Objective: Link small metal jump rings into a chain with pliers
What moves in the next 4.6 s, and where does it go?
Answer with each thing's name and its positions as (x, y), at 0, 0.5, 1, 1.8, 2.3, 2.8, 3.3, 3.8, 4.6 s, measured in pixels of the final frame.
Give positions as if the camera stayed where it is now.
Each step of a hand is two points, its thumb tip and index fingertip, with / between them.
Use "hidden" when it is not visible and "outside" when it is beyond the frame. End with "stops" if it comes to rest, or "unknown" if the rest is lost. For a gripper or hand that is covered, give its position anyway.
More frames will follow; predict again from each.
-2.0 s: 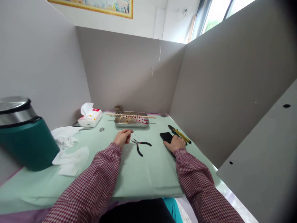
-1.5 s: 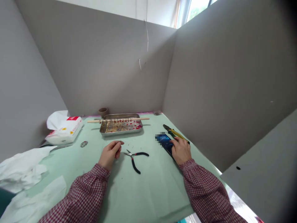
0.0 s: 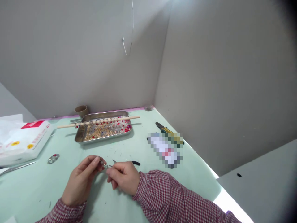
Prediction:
short silver jump ring chain: (105, 165) (106, 166) (103, 168) (104, 169) (103, 170) stops
left hand: (100, 161)/(102, 162) (98, 160)/(99, 164) (99, 160)/(103, 156) (101, 161)/(105, 157) (102, 162)/(105, 161) (103, 162)/(106, 162) stops
right hand: (109, 170)/(109, 182) (110, 167)/(111, 182) (106, 175)/(106, 189) (106, 178)/(106, 191) (106, 180)/(105, 190) (106, 182)/(106, 191) stops

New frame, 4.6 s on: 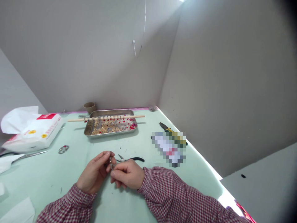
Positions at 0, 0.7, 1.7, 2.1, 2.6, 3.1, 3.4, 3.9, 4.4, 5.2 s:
small black-handled pliers: (130, 159) (130, 159) (130, 159) (130, 159) (130, 159) (130, 159) (130, 159) (130, 159) (130, 159) (125, 166)
short silver jump ring chain: (112, 164) (112, 163) (113, 162) (114, 162) (112, 160) (115, 159) (112, 164) (112, 164) (111, 166) (104, 152)
left hand: (112, 154)/(114, 155) (112, 153)/(115, 156) (110, 153)/(114, 154) (112, 153)/(116, 155) (111, 151)/(115, 153) (109, 151)/(115, 150) (112, 153)/(116, 154) (111, 153)/(118, 152) (111, 154)/(117, 151) (104, 151)/(111, 151)
right hand: (113, 174)/(112, 182) (113, 175)/(112, 183) (117, 170)/(115, 178) (118, 167)/(116, 176) (116, 167)/(117, 176) (116, 165)/(117, 173) (114, 171)/(117, 178) (114, 169)/(117, 177) (113, 171)/(116, 178) (123, 171)/(120, 161)

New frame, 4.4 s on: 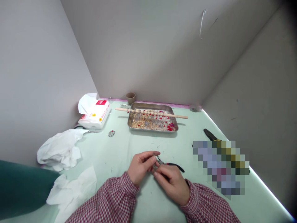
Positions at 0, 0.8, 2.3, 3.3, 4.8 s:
small black-handled pliers: (168, 165) (162, 168) (158, 145) (155, 159) (156, 159)
short silver jump ring chain: (155, 168) (149, 152) (146, 150) stops
left hand: (157, 157)/(160, 154) (149, 151)/(154, 152) (145, 146)/(148, 149) (145, 148)/(146, 152) (145, 148)/(146, 153)
right hand: (156, 173)/(158, 182) (164, 177)/(161, 164) (157, 155)/(153, 144) (154, 163)/(149, 154) (153, 163)/(149, 155)

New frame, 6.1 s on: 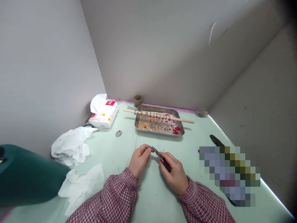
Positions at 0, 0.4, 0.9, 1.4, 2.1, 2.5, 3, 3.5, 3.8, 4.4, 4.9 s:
left hand: (152, 148)/(154, 152) (152, 147)/(153, 151) (152, 148)/(153, 151) (152, 147)/(153, 151) (153, 148)/(153, 152) (151, 148)/(152, 153) (146, 154)/(147, 154) (152, 148)/(152, 153) (151, 150)/(152, 155) (151, 154)/(152, 160) (150, 151)/(151, 157)

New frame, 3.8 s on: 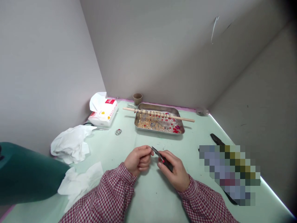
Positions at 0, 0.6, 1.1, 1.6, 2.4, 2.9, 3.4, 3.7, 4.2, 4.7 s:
short silver jump ring chain: (152, 149) (152, 151) (152, 150) (152, 150) (152, 149) (152, 151) (152, 157) (152, 161) stops
left hand: (151, 149)/(152, 154) (151, 152)/(152, 159) (150, 149)/(151, 155) (152, 151)/(152, 157) (154, 149)/(155, 155) (152, 147)/(153, 154) (162, 163)/(162, 156) (160, 163)/(164, 141) (136, 140)/(162, 137) (138, 143)/(168, 145)
right hand: (160, 164)/(157, 155) (162, 167)/(156, 157) (161, 164)/(157, 155) (162, 165)/(157, 156) (160, 163)/(156, 155) (160, 163)/(157, 155) (161, 160)/(160, 149) (168, 157)/(165, 147) (156, 167)/(156, 163) (159, 165)/(159, 163)

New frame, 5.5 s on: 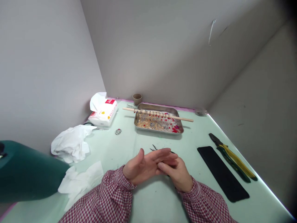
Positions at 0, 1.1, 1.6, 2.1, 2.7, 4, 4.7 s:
metal ring with red bead: hidden (145, 142) (119, 131) (120, 128) stops
left hand: (144, 145)/(172, 151) (146, 143)/(146, 145) (120, 135)/(117, 134) (120, 129)/(118, 129) (133, 143)/(134, 144) (133, 145)/(135, 148) (133, 146)/(135, 148)
right hand: (159, 164)/(155, 157) (165, 157)/(165, 148) (165, 156)/(161, 153) (163, 157)/(160, 156) (173, 122)/(170, 121) (153, 114)/(153, 111) (143, 113)/(143, 109)

